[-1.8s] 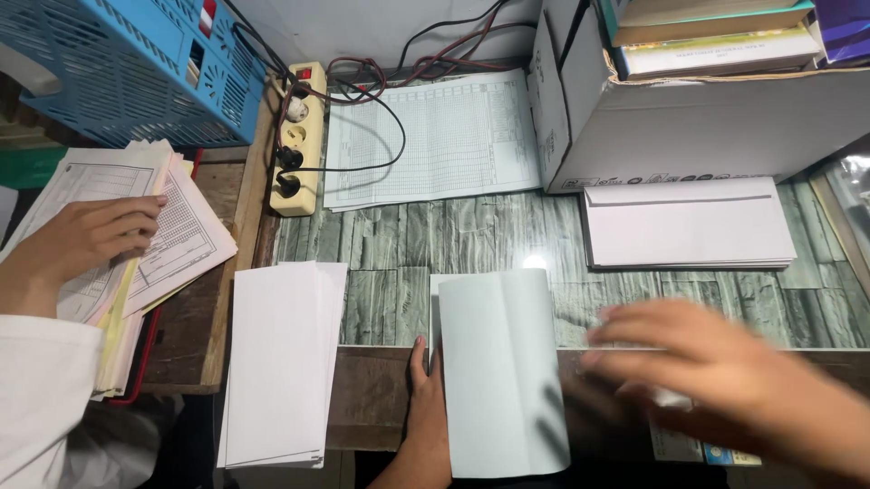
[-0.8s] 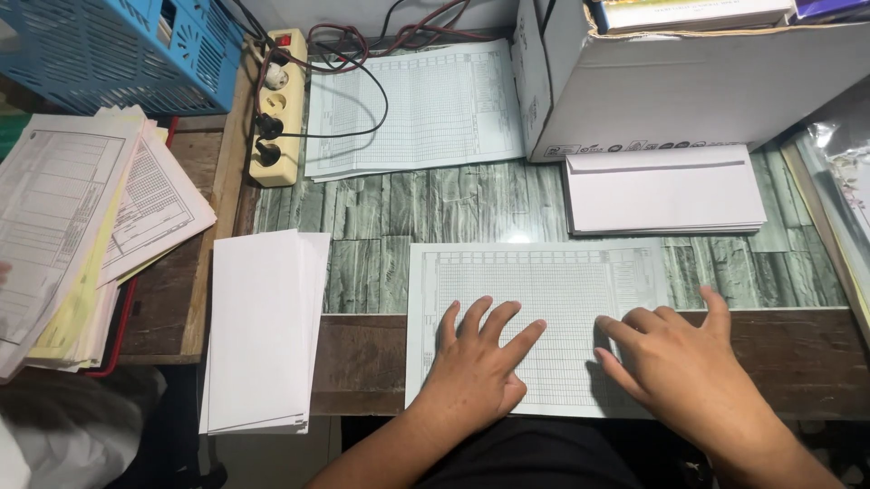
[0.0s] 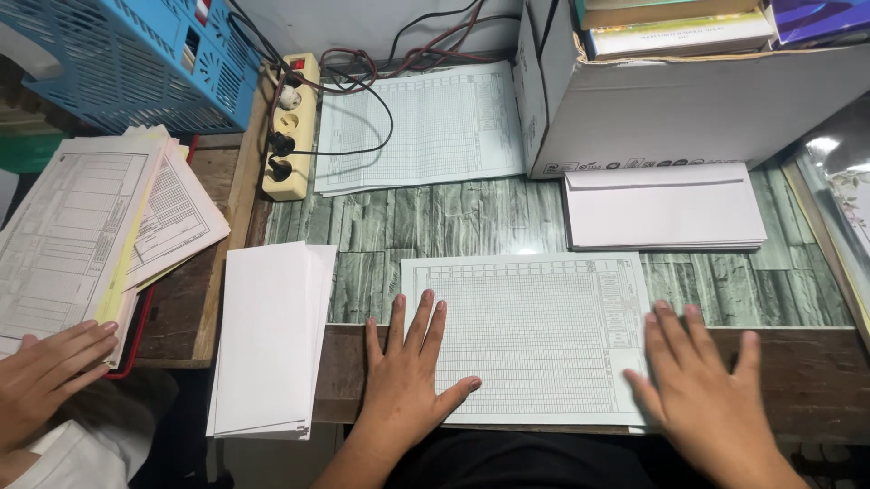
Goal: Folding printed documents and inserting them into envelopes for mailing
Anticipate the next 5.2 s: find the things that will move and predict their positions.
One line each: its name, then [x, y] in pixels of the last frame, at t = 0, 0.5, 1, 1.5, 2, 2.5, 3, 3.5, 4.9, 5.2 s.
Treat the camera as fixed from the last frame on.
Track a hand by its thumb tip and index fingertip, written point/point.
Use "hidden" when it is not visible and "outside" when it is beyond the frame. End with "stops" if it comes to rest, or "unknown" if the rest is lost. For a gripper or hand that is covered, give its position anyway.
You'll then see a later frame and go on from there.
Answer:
light blue printed grid sheet: [525, 338] [509, 351] [468, 308] [431, 245] [420, 194] [428, 226] [412, 186] [406, 140] [411, 130] [418, 129]
left hand: [481, 380]/[442, 303] [436, 431]/[451, 405] [358, 365]/[366, 344] [270, 299]/[279, 290] [292, 248]/[300, 242] [321, 270]/[324, 272] [307, 229]/[313, 228] [379, 223]/[379, 190] [418, 230]/[392, 181] [333, 324]/[266, 270]
right hand: [622, 375]/[641, 316] [592, 423]/[556, 385] [584, 384]/[539, 352] [558, 293]/[523, 273] [513, 230]/[488, 215] [523, 259]/[491, 244] [495, 217]/[472, 204] [484, 167]/[473, 154] [496, 243]/[463, 202] [575, 339]/[531, 305]

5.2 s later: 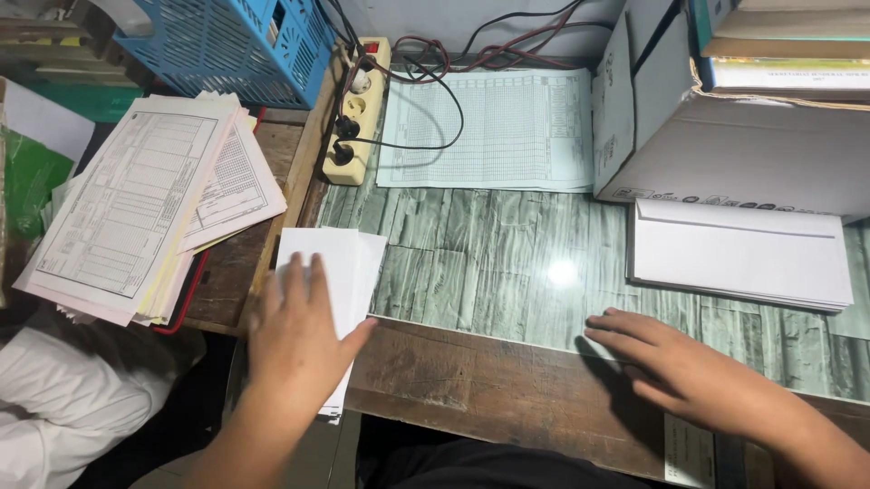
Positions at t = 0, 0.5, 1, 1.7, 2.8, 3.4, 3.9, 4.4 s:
white envelope: [321, 278] [323, 326] [401, 316] [608, 278] [623, 286] [617, 278] [657, 264] [793, 263]
white printed form: hidden hidden hidden hidden [662, 287] [630, 296] [619, 307] [559, 304]
left hand: [381, 319]/[323, 255] [355, 351]/[289, 269] [402, 376]/[331, 279] [585, 296]/[601, 263] [606, 279]/[601, 257] [570, 290]/[589, 292] [603, 271]/[608, 297] [565, 267]/[582, 271]
right hand: [626, 375]/[583, 331] [646, 357]/[608, 327] [642, 352]/[611, 316] [633, 300]/[660, 231] [644, 301]/[648, 305] [685, 304]/[663, 297] [660, 307]/[688, 233] [836, 297]/[844, 221]

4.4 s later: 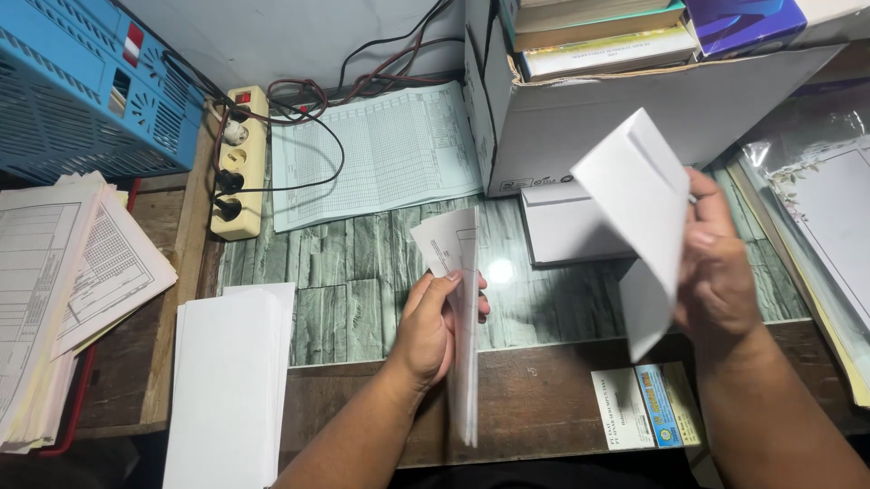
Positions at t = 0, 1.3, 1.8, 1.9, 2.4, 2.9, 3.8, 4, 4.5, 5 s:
white envelope: [639, 224] [616, 218] [628, 209] [629, 215] [653, 197] [615, 216] stops
white printed form: [459, 312] [493, 317] [495, 315] [497, 317] [496, 317] [492, 313] [508, 298] [519, 297] [540, 305] [538, 294]
left hand: [455, 275]/[474, 274] [471, 279]/[449, 273] [471, 277]/[446, 274] [473, 278]/[445, 276] [473, 280]/[452, 274] [470, 276]/[482, 269] [502, 282]/[479, 265] [488, 275]/[473, 271] [502, 283]/[500, 277] [455, 264]/[456, 259]
right hand: [679, 246]/[672, 177] [630, 273]/[611, 223] [654, 245]/[632, 222] [658, 248]/[634, 224] [649, 220]/[636, 222] [622, 263]/[597, 230] [544, 310]/[545, 255] [551, 304]/[556, 261] [551, 315]/[533, 288] [600, 288]/[581, 272]

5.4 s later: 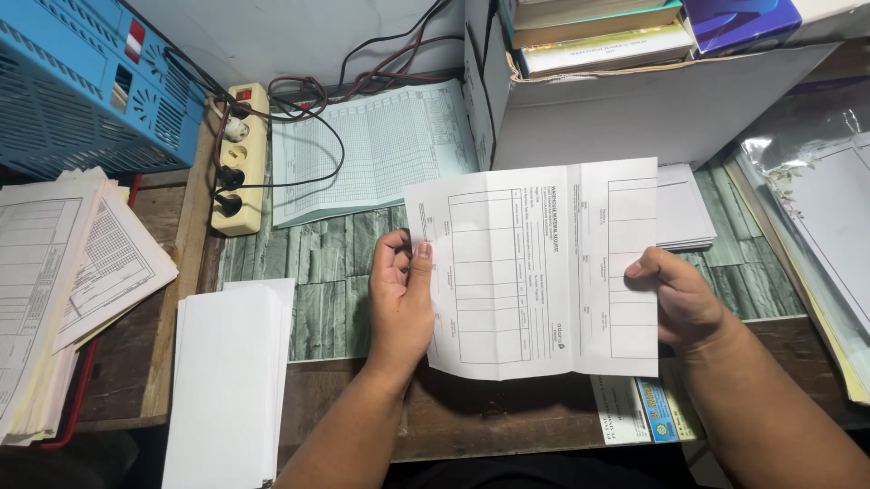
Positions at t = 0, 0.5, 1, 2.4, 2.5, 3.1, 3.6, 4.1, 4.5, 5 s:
white printed form: [538, 272] [544, 265] [498, 369] [485, 356] stops
left hand: [425, 249]/[423, 241] [427, 245]/[420, 243] [380, 328]/[374, 320] [478, 378]/[412, 310] [492, 384]/[438, 308] [482, 388]/[435, 306] [453, 379]/[412, 309] [483, 391]/[459, 305] stops
right hand: [635, 270]/[642, 282] [658, 235]/[632, 196] [610, 330]/[613, 328] [553, 369]/[573, 295] [523, 378]/[526, 302] [530, 387]/[552, 302] [542, 352]/[564, 322] [509, 345]/[528, 278] [509, 334]/[531, 274] [531, 365]/[532, 294]

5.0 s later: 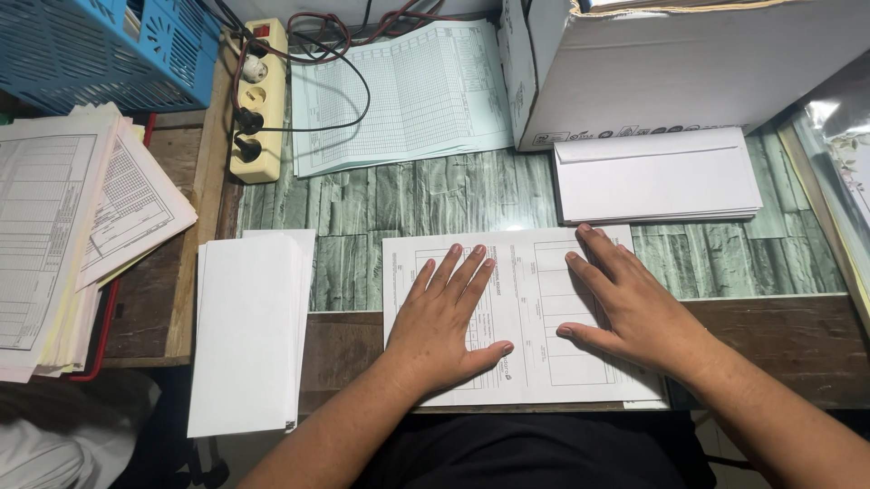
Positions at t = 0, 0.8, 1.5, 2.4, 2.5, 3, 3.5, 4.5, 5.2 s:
white printed form: [514, 318] [506, 321] [503, 318] [500, 318] [502, 318] [493, 320] [416, 228] [400, 185] [398, 148]
left hand: [513, 348]/[490, 265] [552, 341]/[553, 262] [552, 364]/[557, 242] [542, 351]/[544, 247] [523, 381]/[536, 277] [421, 406]/[452, 373] [348, 264]/[365, 246] [336, 310]/[333, 265] [401, 209]/[401, 167]
right hand: [558, 326]/[564, 255] [568, 322]/[559, 275] [585, 359]/[571, 329] [561, 412]/[540, 371] [559, 407]/[538, 374] [577, 392]/[550, 379] [537, 264]/[528, 238] [474, 207]/[460, 201] [498, 233]/[467, 211]

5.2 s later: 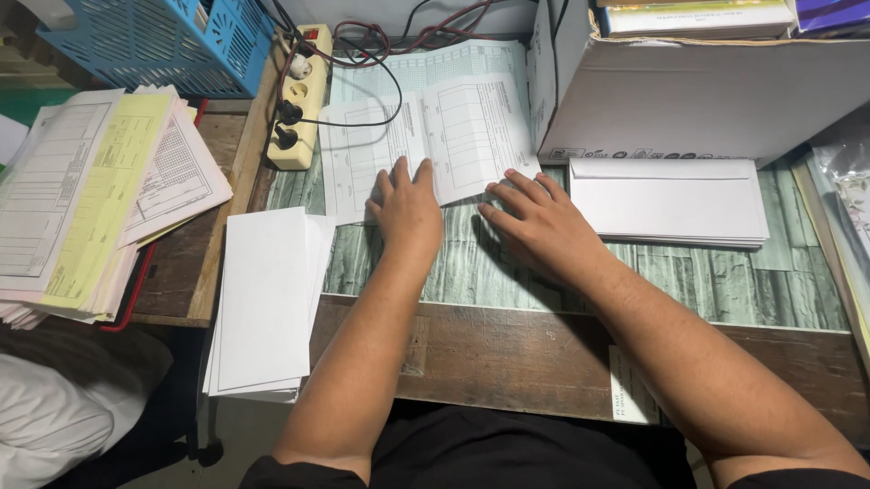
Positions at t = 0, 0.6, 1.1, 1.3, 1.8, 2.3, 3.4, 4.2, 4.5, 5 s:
white printed form: [426, 147] [427, 125] [421, 117] [421, 116] [428, 116] [425, 117] [415, 115] [420, 118] stops
left hand: [422, 204]/[426, 165] [444, 180]/[417, 166] [453, 169]/[409, 145] [455, 171]/[411, 144] [462, 174]/[424, 139] [464, 170]/[418, 141] [454, 191]/[407, 152] [426, 174]/[400, 144] [426, 172]/[405, 146] [429, 179]/[402, 152]
right hand: [510, 234]/[483, 210] [485, 224]/[480, 189] [474, 229]/[472, 194] [476, 231]/[473, 194] [475, 231]/[473, 196] [476, 232]/[474, 197] [431, 67]/[447, 44] [428, 85]/[443, 55] [423, 82]/[439, 58] [428, 89]/[437, 56]

